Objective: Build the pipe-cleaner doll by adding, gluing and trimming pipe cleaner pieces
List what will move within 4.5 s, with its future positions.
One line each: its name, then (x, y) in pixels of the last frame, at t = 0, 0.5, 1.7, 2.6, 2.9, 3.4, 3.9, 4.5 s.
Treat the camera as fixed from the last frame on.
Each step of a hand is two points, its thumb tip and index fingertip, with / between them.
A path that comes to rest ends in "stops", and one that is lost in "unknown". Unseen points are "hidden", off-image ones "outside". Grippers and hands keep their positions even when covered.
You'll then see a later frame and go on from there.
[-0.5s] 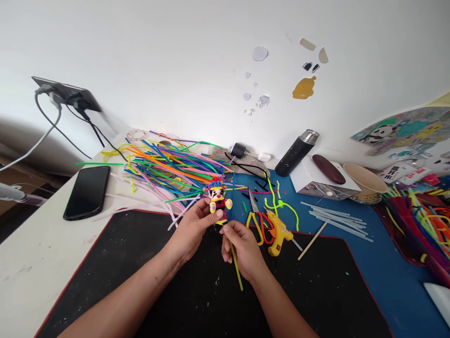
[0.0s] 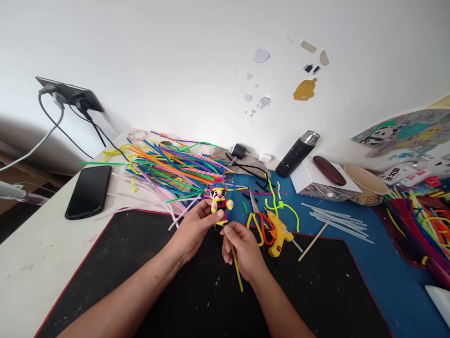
colorful pipe-cleaner doll: (219, 200) (219, 200) (220, 200) (220, 200) (217, 200) (216, 198) (211, 195) (214, 196)
yellow pipe cleaner: (235, 258) (235, 258) (235, 258) (236, 258) (233, 255) (230, 254) (227, 249) (227, 252)
left hand: (226, 210)/(219, 208) (226, 210)/(220, 207) (226, 210)/(222, 206) (226, 210)/(222, 206) (224, 209)/(221, 205) (222, 206)/(220, 205) (219, 203)/(212, 201) (224, 207)/(215, 204)
right hand: (225, 224)/(222, 235) (226, 224)/(222, 235) (226, 224)/(223, 235) (226, 224)/(222, 235) (224, 223)/(220, 234) (221, 223)/(217, 233) (222, 224)/(220, 226) (218, 223)/(220, 227)

